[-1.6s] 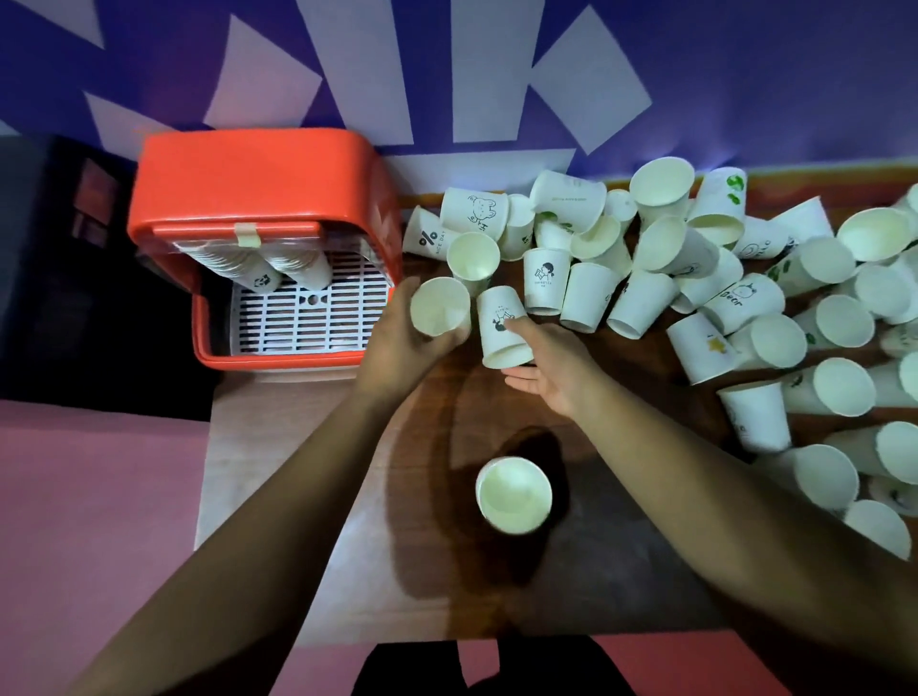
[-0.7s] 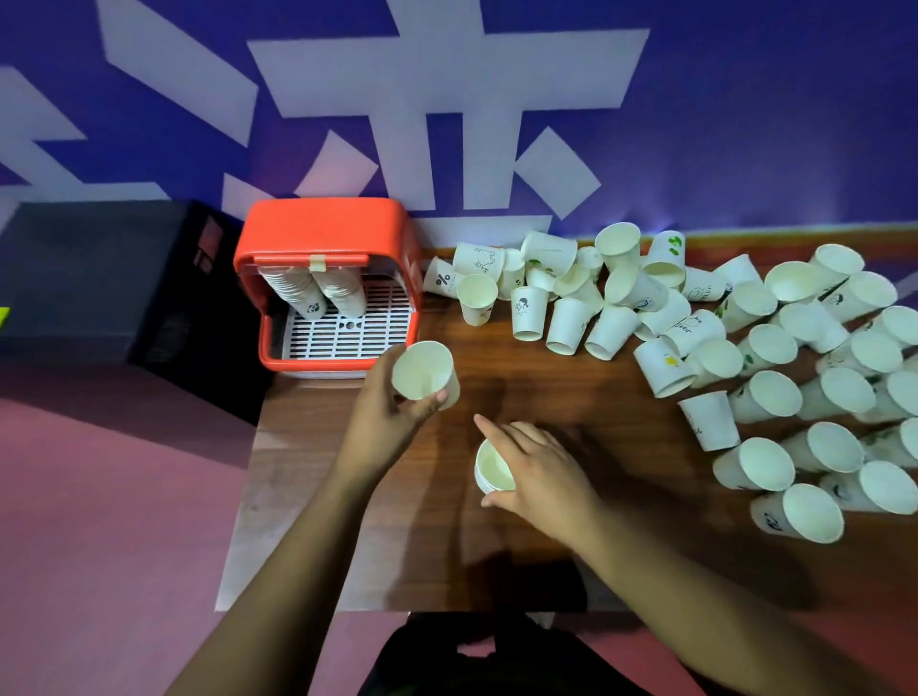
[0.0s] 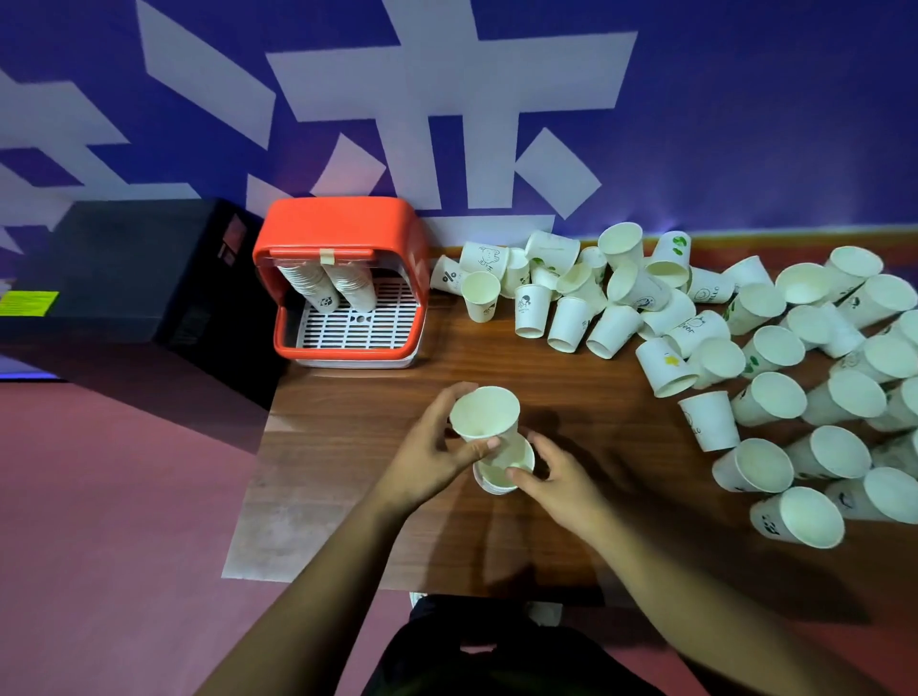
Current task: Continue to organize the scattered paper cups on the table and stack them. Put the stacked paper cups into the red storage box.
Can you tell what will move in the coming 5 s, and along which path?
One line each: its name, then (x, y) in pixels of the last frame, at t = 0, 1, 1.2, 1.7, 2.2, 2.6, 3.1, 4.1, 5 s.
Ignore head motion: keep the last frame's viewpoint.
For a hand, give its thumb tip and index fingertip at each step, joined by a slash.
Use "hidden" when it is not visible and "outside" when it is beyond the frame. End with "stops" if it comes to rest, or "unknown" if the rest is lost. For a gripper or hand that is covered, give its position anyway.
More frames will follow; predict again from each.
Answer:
stack of white paper cups: (503, 468) (482, 456) (467, 445) (368, 338) (381, 313) (393, 298) (391, 291) stops
white paper cup: (485, 416) (483, 440) hidden hidden hidden hidden hidden hidden hidden
white paper cup stack: (480, 294) (480, 294) (480, 294) (480, 294) (480, 294) (480, 294) (480, 294) (480, 294) (488, 382)
paper cup with girl drawing: (531, 310) (531, 310) (531, 310) (531, 310) (531, 310) (531, 310) (531, 310) (524, 309) (521, 340)
left hand: (498, 439)/(480, 391) (494, 466)/(473, 412) (477, 433)/(452, 416) (348, 362)/(339, 311) (355, 333)/(359, 292) (373, 313)/(369, 301) (375, 312)/(381, 298) (471, 327)/(463, 291) (491, 399)/(479, 385)
right hand: (509, 473)/(515, 436) (497, 473)/(512, 437) (482, 464)/(497, 422) (371, 370)/(385, 337) (382, 340)/(391, 319) (387, 323)/(405, 311) (398, 299)/(407, 295) (514, 312)/(537, 289) (521, 343)/(529, 343)

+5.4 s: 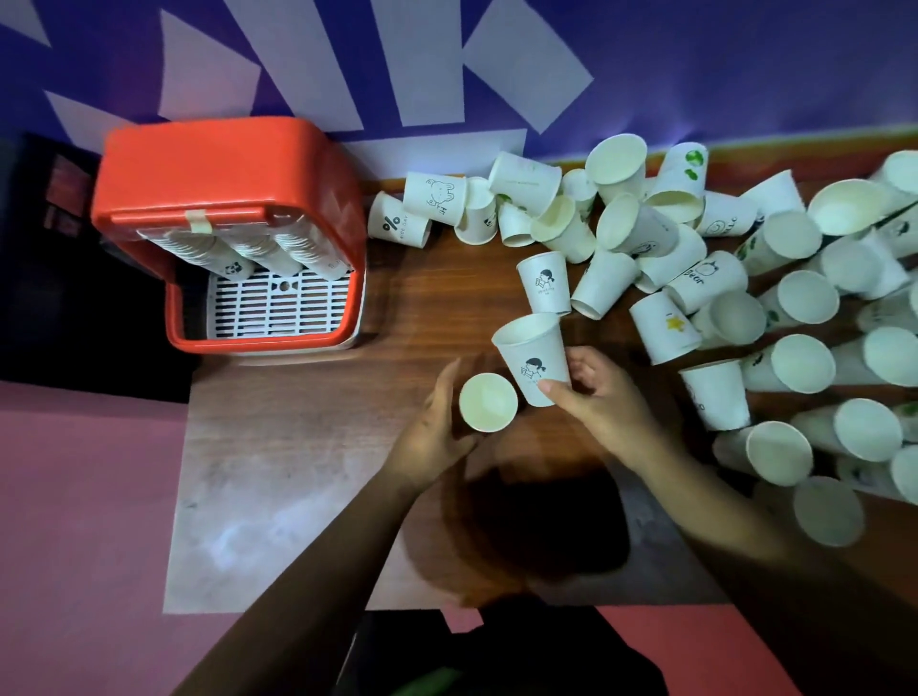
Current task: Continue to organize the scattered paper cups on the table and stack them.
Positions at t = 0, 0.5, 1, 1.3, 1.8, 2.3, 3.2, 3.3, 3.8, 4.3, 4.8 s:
white paper cup stack: (488, 402) (486, 415) (490, 405) (528, 406) (557, 407) stops
paper cup with girl drawing: (535, 359) (500, 367) (489, 400) (528, 403) (567, 392) (567, 392) hidden hidden hidden hidden hidden
paper cup with girl drawing: (545, 283) (545, 283) (545, 283) (545, 283) (549, 284) (535, 291) (538, 369) (560, 380) (572, 425) stops
paper cup with yellow star: (664, 327) (664, 327) (660, 315) (664, 319) (651, 337) (645, 347) (561, 405) hidden hidden hidden hidden
white paper cup with black print: (818, 509) (818, 509) (818, 509) (818, 509) (818, 509) (818, 509) (818, 509) (818, 509) (811, 511) (785, 494) (804, 500)
white paper cup with black print: (766, 452) (766, 452) (766, 452) (766, 452) (766, 452) (766, 452) (766, 452) (766, 452) (766, 452) (750, 441) (737, 430)
left hand: (488, 442)/(458, 357) (506, 370)/(487, 333) (501, 441)/(478, 387) (545, 442)/(516, 401) (544, 283)/(511, 291) (555, 284)/(520, 279) (547, 409)/(538, 329) (561, 417)/(560, 336) (614, 451)/(592, 371) (798, 506)/(788, 409) (801, 483)/(782, 411)
right hand: (540, 386)/(548, 360) (521, 395)/(527, 358) (658, 337)/(694, 323) (653, 362)/(693, 343) (678, 373)/(684, 341) (650, 369)/(658, 324) (600, 423)/(635, 392) (626, 448)/(653, 423) (750, 531)/(793, 523) (804, 542)/(879, 497) (827, 549)/(867, 495)

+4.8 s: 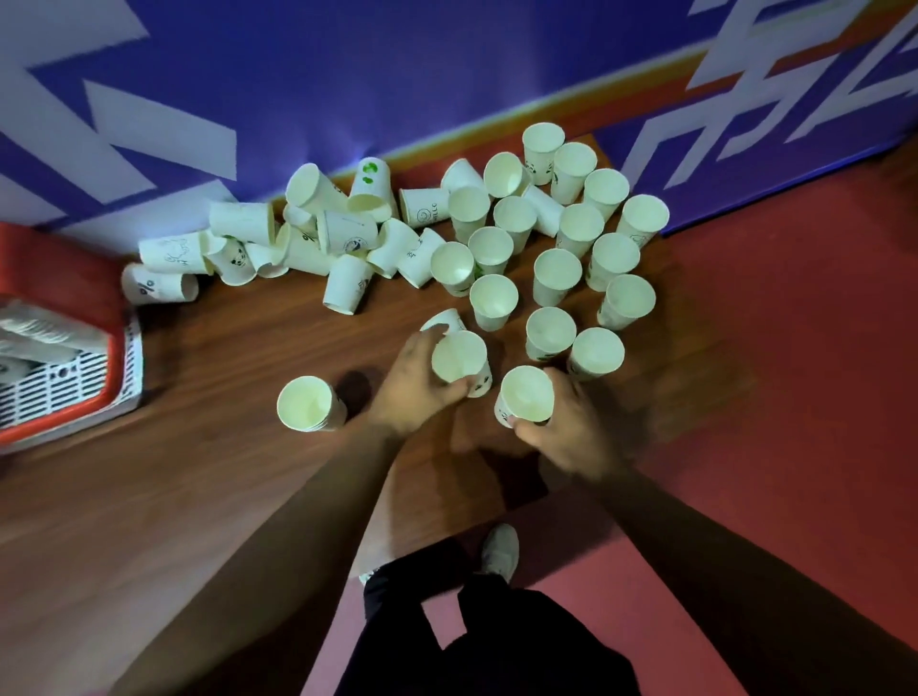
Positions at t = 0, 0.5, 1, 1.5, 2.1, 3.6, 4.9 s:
white paper cup stack: (311, 405) (311, 405) (314, 426) (313, 426) (302, 425) stops
white paper cup with black print: (524, 397) (398, 361) (316, 381) (288, 421) (264, 417) hidden hidden
white paper cup with black print: (462, 362) (289, 387) (302, 409) hidden hidden hidden hidden
paper cup with hello print: (443, 323) (443, 323) (443, 323) (443, 323) (406, 374) (264, 383) hidden
white paper cup: (493, 301) (493, 301) (493, 301) (493, 301) (493, 301) (403, 303) (284, 427)
left hand: (472, 380)/(449, 332) (289, 407)/(263, 361) (281, 427)/(267, 378) (265, 445)/(271, 395) (356, 369)/(348, 357) (287, 393)/(246, 368) (258, 451)/(257, 410)
right hand: (508, 424)/(538, 373) (371, 386)/(409, 322) (295, 409)/(324, 348) (269, 461)/(293, 391) (411, 389)/(434, 368) (416, 323)/(419, 320) (267, 461)/(268, 390)

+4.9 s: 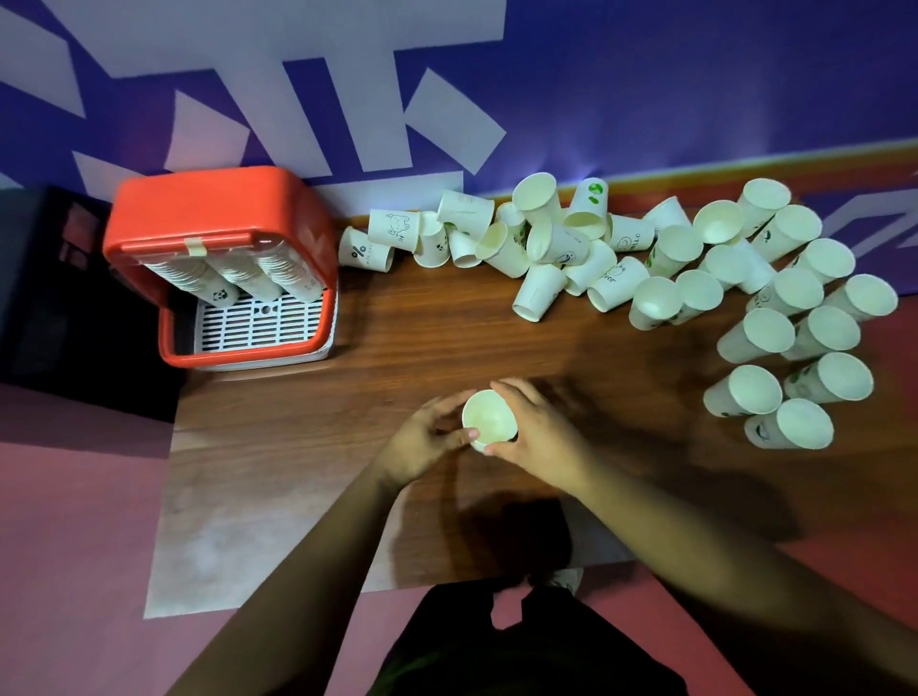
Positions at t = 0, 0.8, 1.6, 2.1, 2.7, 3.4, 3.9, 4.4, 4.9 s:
paper cup with blue logo: (789, 426) (770, 423) (750, 421) (662, 350) (560, 369) (493, 423) (481, 432) stops
white paper cup with small print: (743, 392) (743, 392) (735, 388) (580, 343) (486, 425) hidden hidden hidden hidden
left hand: (477, 435)/(477, 396) (670, 383)/(649, 362) (754, 414)/(736, 360) (617, 360)/(577, 315) (520, 453)/(477, 402) (481, 450)/(475, 400) (489, 385)/(485, 356) (655, 324)/(632, 288) (677, 323)/(642, 286)
right hand: (486, 447)/(494, 381) (770, 438)/(801, 417) (780, 432)/(803, 398) (690, 368)/(702, 323) (572, 389)/(585, 336) (487, 454)/(495, 385) (579, 386)/(600, 346) (734, 326)/(745, 298) (713, 314)/(712, 313)

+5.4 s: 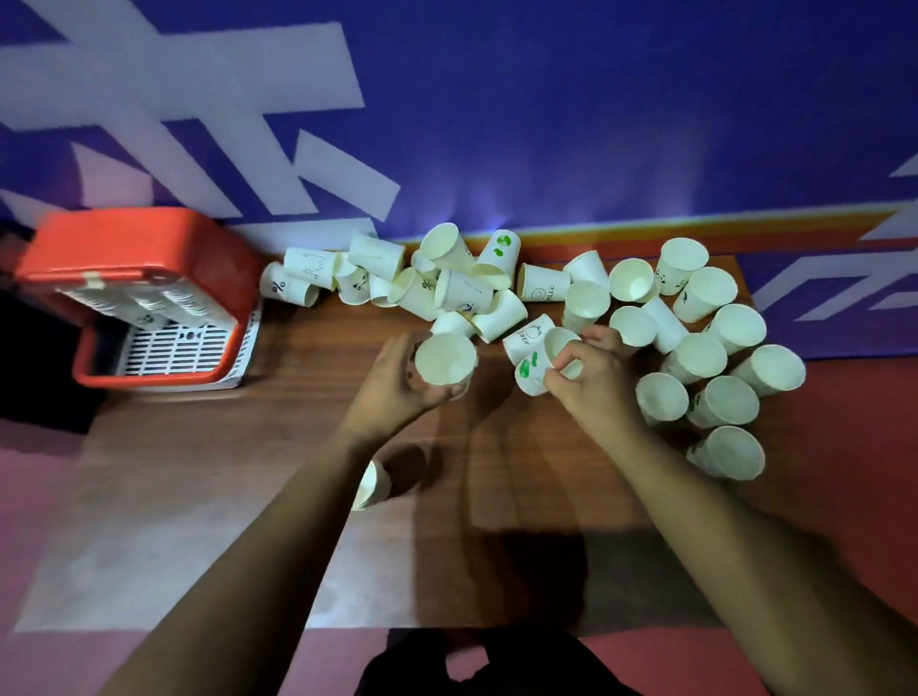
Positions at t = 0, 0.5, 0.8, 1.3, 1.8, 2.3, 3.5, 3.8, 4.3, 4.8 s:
white paper cup stack: (372, 485) (372, 485) (350, 485) (333, 495) stops
white paper cup: (446, 362) (325, 471) (349, 478) hidden hidden hidden hidden hidden hidden hidden
paper cup with green leaves: (546, 362) (413, 429) (385, 451) (335, 485) (333, 490) (333, 490) (333, 490) (333, 490) hidden hidden
paper cup with cartoon print: (452, 324) (452, 324) (452, 324) (452, 324) (452, 324) (440, 338) (379, 369) (318, 392) (305, 433) (356, 464)
paper cup with bear print: (526, 339) (526, 339) (526, 339) (526, 339) (526, 339) (519, 338) (402, 386) (341, 460) (316, 496) hidden
white paper cup with dark drawing: (499, 316) (499, 316) (499, 316) (499, 316) (499, 316) (499, 316) (499, 316) (499, 316) (499, 316) (551, 459)
left hand: (461, 389)/(437, 341) (321, 510)/(312, 445) (344, 519)/(337, 456) (303, 505)/(312, 445) (308, 476)/(313, 448) (412, 348)/(403, 345) (358, 384)/(355, 359) (289, 401)/(280, 370) (266, 469)/(250, 417) (325, 514)/(316, 443)
right hand: (550, 379)/(555, 373) (402, 441)/(415, 413) (370, 460)/(399, 411) (316, 520)/(337, 445) (344, 489)/(377, 433) (497, 358)/(535, 336) (395, 383)/(409, 346) (332, 465)/(353, 407) (313, 503)/(343, 436) (494, 480)/(529, 464)

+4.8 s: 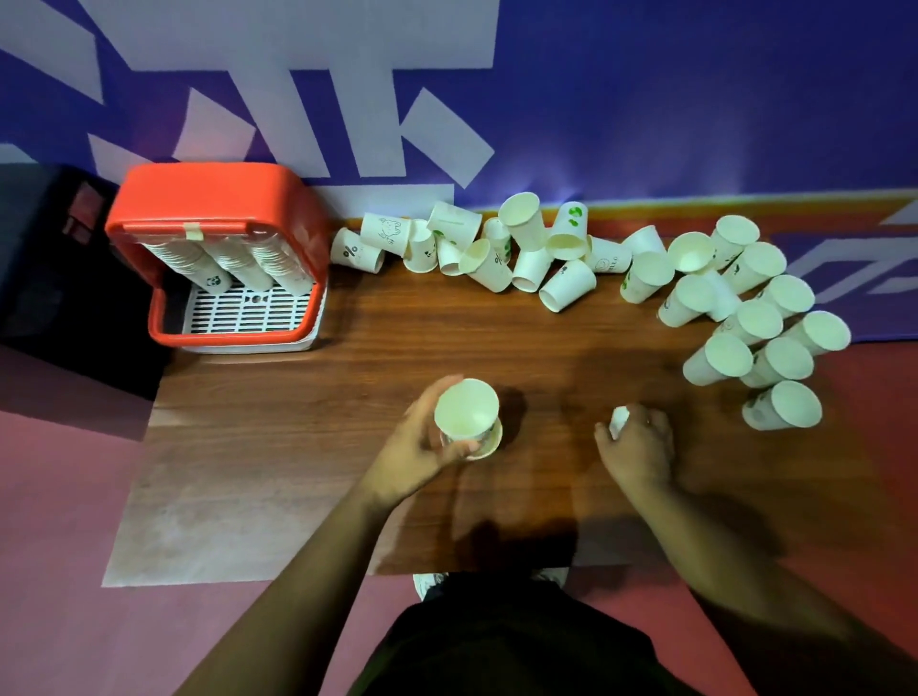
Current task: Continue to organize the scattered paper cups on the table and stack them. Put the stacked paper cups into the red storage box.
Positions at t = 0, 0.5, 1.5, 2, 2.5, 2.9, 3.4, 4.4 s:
white paper cup stack: (480, 439) (482, 439) (547, 409) (383, 376) (162, 297) (137, 272) (170, 279) (160, 273)
paper cup with cartoon print: (466, 413) (485, 435) hidden hidden hidden hidden hidden hidden
white paper cup with dark drawing: (620, 422) (617, 440) (541, 370) hidden hidden hidden hidden hidden
left hand: (475, 445)/(461, 382) (495, 472)/(482, 402) (552, 426)/(535, 367) (394, 391)/(358, 350) (177, 334)/(162, 288) (157, 310)/(132, 262) (186, 314)/(168, 274) (356, 285)/(353, 266)
right hand: (598, 428)/(627, 415) (612, 444)/(641, 421) (553, 358)/(539, 331) (414, 374)/(411, 348) (199, 331)/(201, 299) (170, 305)/(171, 264) (191, 308)/(209, 284) (427, 243)/(443, 218)

